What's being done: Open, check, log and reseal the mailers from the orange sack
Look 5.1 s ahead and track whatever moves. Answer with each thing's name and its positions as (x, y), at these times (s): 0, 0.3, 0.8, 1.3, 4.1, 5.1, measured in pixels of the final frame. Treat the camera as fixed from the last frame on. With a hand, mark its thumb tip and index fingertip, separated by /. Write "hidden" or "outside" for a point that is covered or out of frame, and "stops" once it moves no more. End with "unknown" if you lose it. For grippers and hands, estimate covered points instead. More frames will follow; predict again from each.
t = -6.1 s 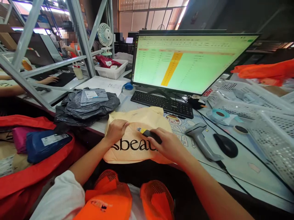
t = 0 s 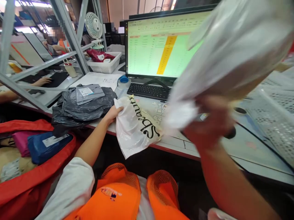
white and cream plastic product packet: (234, 58) (142, 126) (139, 122) (144, 126) (150, 103) (141, 143)
left hand: (125, 107)/(125, 105) (128, 104)/(125, 99) (133, 90)/(131, 92) (143, 85)/(139, 89) (146, 143)/(152, 146) (138, 126)/(136, 130)
right hand: (181, 110)/(180, 104) (154, 139)/(148, 138) (155, 141)/(149, 140) (195, 127)/(210, 121) (192, 128)/(196, 121) unknown

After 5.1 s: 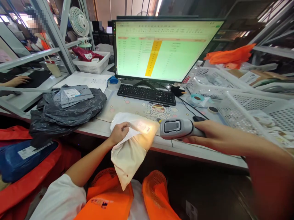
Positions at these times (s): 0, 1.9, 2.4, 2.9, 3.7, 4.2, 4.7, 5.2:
gray barcode scanner: hidden (183, 123) (183, 123) (179, 120) (174, 108) (191, 116) (196, 114) (167, 122)
small flat light gray mailer: (76, 95) (76, 95) (75, 94) (105, 114) (132, 123) (69, 101) (89, 90) (132, 122)
large dark gray mailer: (71, 110) (71, 110) (78, 110) (116, 137) (137, 150) (71, 121) (66, 118) (66, 118)

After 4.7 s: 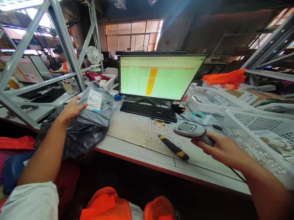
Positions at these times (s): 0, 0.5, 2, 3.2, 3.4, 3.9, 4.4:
black and yellow utility knife: (174, 147) (174, 147) (174, 147) (174, 147) (174, 147) (140, 128) (162, 147)
gray barcode scanner: (193, 131) (163, 137) (178, 135) stops
small flat light gray mailer: (96, 105) (133, 136) (131, 140) (132, 139) stops
left hand: (88, 104)/(84, 101) (122, 128)/(125, 127) (118, 132)/(119, 132) (130, 158)/(133, 154) (126, 159)/(127, 151) (124, 154)/(130, 150) (125, 151)/(129, 150)
right hand: (192, 140)/(192, 140) (165, 147)/(164, 146) (157, 118)/(160, 116) (155, 116)/(157, 115) (161, 132)/(162, 129) (147, 130)/(142, 126) (169, 148)/(162, 145)

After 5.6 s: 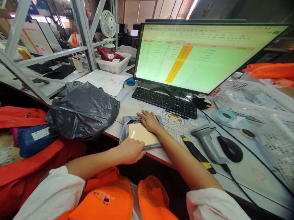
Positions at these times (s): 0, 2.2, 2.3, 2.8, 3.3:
gray barcode scanner: (209, 142) (209, 142) (216, 146) (211, 131) (218, 131)
flat beige product pack: (142, 134) (148, 136) (147, 137) stops
left hand: (146, 152)/(141, 148) (138, 127)/(130, 113) (137, 128)/(129, 111) (135, 129)/(131, 118) (134, 129)/(131, 119)
right hand: (139, 119)/(137, 114) (242, 160)/(246, 152) (218, 151)/(228, 146) (201, 139)/(206, 144) (204, 136)/(212, 140)

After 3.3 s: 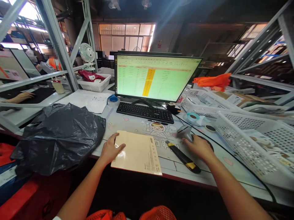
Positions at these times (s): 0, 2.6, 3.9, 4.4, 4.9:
gray barcode scanner: (187, 134) (188, 140) hidden (183, 136) (185, 136)
large dark gray mailer: (62, 137) (110, 132) hidden hidden (111, 172)
left hand: (123, 144)/(119, 134) (72, 117)/(77, 119) unknown
right hand: (182, 139)/(188, 141) (196, 143)/(203, 141) unknown

